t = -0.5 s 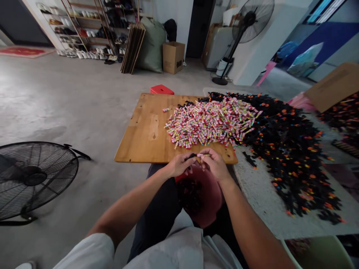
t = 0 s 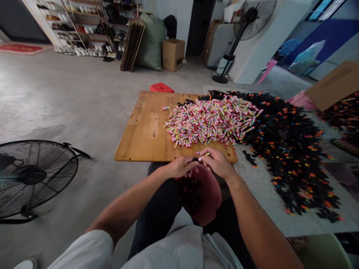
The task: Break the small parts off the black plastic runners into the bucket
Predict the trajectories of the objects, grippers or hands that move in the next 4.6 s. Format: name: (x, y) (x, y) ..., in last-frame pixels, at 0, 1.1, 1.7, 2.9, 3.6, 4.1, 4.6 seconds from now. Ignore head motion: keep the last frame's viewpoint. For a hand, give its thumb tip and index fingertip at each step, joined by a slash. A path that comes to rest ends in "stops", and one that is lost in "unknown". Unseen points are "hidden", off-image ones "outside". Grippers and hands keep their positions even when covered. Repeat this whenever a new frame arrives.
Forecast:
pink and white tube: (204, 156) (202, 152) (200, 152) (212, 153) (207, 159) (209, 161) (210, 162)
black plastic piece: (250, 158) (246, 160) (193, 155) (197, 153) (198, 157) (200, 160) (201, 160)
left hand: (200, 164)/(199, 168) (208, 173)/(211, 168) (195, 151)/(195, 155) (203, 154)/(203, 154) (203, 160)/(206, 160) (205, 165)/(209, 161) (205, 164)/(207, 159)
right hand: (201, 158)/(201, 158) (245, 163)/(248, 164) (206, 154)/(203, 149) (208, 155)/(208, 154) (207, 162)/(204, 166) (211, 165)/(206, 168) (210, 165)/(205, 161)

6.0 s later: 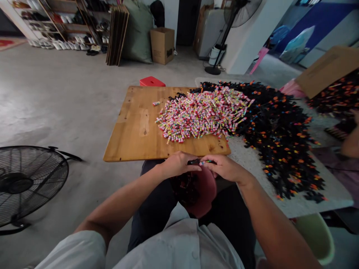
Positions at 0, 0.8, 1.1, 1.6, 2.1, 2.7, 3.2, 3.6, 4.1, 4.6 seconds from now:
black plastic piece: hidden hidden hidden hidden (248, 159) (259, 160) (221, 155) (190, 151) (201, 154) (202, 156)
left hand: (201, 169)/(201, 163) (200, 167)/(199, 161) (196, 167)/(195, 164) (191, 180)/(193, 172) (199, 177)/(202, 173) (211, 174)/(216, 169) (204, 161)/(206, 159) (193, 158)/(197, 153) (202, 160)/(203, 152) (203, 162)/(202, 155)
right hand: (203, 164)/(200, 166) (202, 164)/(200, 168) (197, 164)/(195, 167) (246, 144)/(248, 142) (248, 167)/(250, 163) (260, 160)/(261, 161) (215, 149)/(213, 150) (218, 139)/(216, 138) (208, 153)/(205, 151) (210, 154)/(206, 153)

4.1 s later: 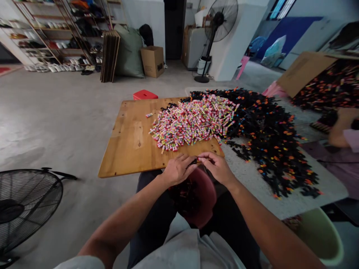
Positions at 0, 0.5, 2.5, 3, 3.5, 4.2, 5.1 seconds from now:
pink and white tube: (200, 159) (201, 162) hidden hidden (189, 163) (187, 148) (186, 151)
black plastic piece: hidden hidden hidden hidden (236, 151) (218, 155) (168, 171)
left hand: (196, 167)/(197, 159) (197, 168)/(196, 162) (187, 188)/(188, 189) (202, 170)/(206, 162) (194, 166)/(190, 165) (190, 153)/(191, 147) (173, 161)/(171, 160)

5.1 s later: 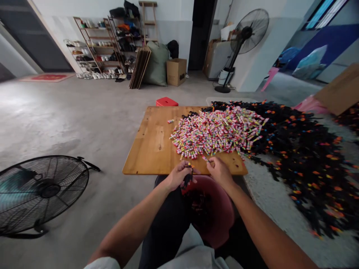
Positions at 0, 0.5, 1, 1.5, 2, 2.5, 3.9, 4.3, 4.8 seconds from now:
pink and white tube: (206, 160) (217, 167) (215, 169) (224, 179) (227, 183) (226, 185) (219, 189) hidden hidden
black plastic piece: (188, 178) (206, 170) (212, 179) (213, 179) (214, 178) (216, 181) (208, 189) hidden hidden
black plastic piece: hidden hidden hidden hidden hidden hidden (265, 162) (259, 159) (254, 168)
left hand: (194, 169)/(191, 167) (207, 167)/(202, 165) (213, 184)/(218, 180) (216, 183)/(220, 177) (217, 183)/(220, 174) (221, 190)/(222, 177) (215, 194)/(218, 187) (206, 193)/(209, 187) (215, 187)/(216, 180)
right hand: (208, 163)/(208, 163) (217, 172)/(215, 170) (216, 172)/(216, 170) (229, 185)/(225, 180) (233, 185)/(227, 183) (232, 186)/(226, 183) (229, 182)/(222, 177) (263, 166)/(264, 159) (255, 172)/(256, 168)

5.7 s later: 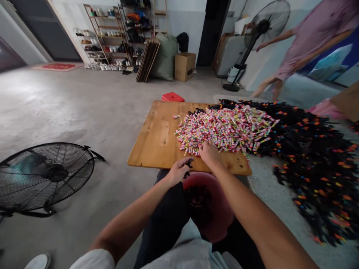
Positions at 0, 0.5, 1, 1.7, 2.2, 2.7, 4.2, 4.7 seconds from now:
black plastic piece: (188, 166) (199, 165) (212, 171) (214, 174) (216, 178) hidden hidden hidden
pink and white tube: hidden (208, 165) (218, 174) (216, 174) (220, 177) hidden hidden hidden
black plastic piece: hidden hidden hidden hidden hidden (278, 172) (179, 165) (195, 169)
left hand: (189, 169)/(193, 159) (205, 170)/(205, 160) (216, 177)/(215, 165) (214, 178)/(213, 173) (217, 181)/(213, 180) (208, 196)/(212, 189) (178, 169)/(182, 166) (198, 175)/(198, 168)
right hand: (201, 146)/(202, 146) (209, 166)/(208, 166) (220, 173)/(217, 174) (219, 172)/(217, 175) (223, 176)/(219, 178) (276, 177)/(282, 177) (195, 158)/(196, 154) (201, 171)/(199, 170)

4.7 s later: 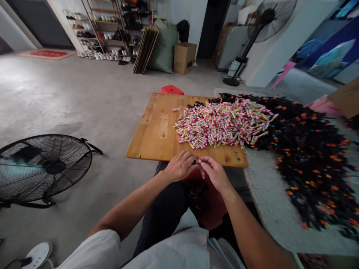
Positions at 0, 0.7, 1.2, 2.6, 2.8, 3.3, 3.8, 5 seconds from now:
black plastic piece: (195, 161) (198, 165) (197, 168) hidden hidden hidden hidden hidden
pink and white tube: (200, 161) (203, 164) (203, 169) hidden hidden hidden hidden hidden
black plastic piece: hidden hidden hidden (189, 156) (181, 158) (178, 158) (181, 154) (197, 164)
pink and white tube: hidden hidden hidden hidden hidden hidden (196, 143) (206, 161)
left hand: (198, 166)/(198, 160) (203, 171)/(202, 163) (204, 174)/(204, 164) (194, 153)/(193, 154) (185, 154)/(185, 155) (186, 154)/(184, 160) (187, 153)/(186, 156) (205, 168)/(204, 169)
right hand: (200, 163)/(199, 162) (204, 166)/(202, 165) (204, 171)/(200, 169) (196, 165)/(189, 161) (194, 144)/(195, 146) (194, 143)/(192, 140) (194, 143)/(194, 146) (207, 160)/(206, 160)

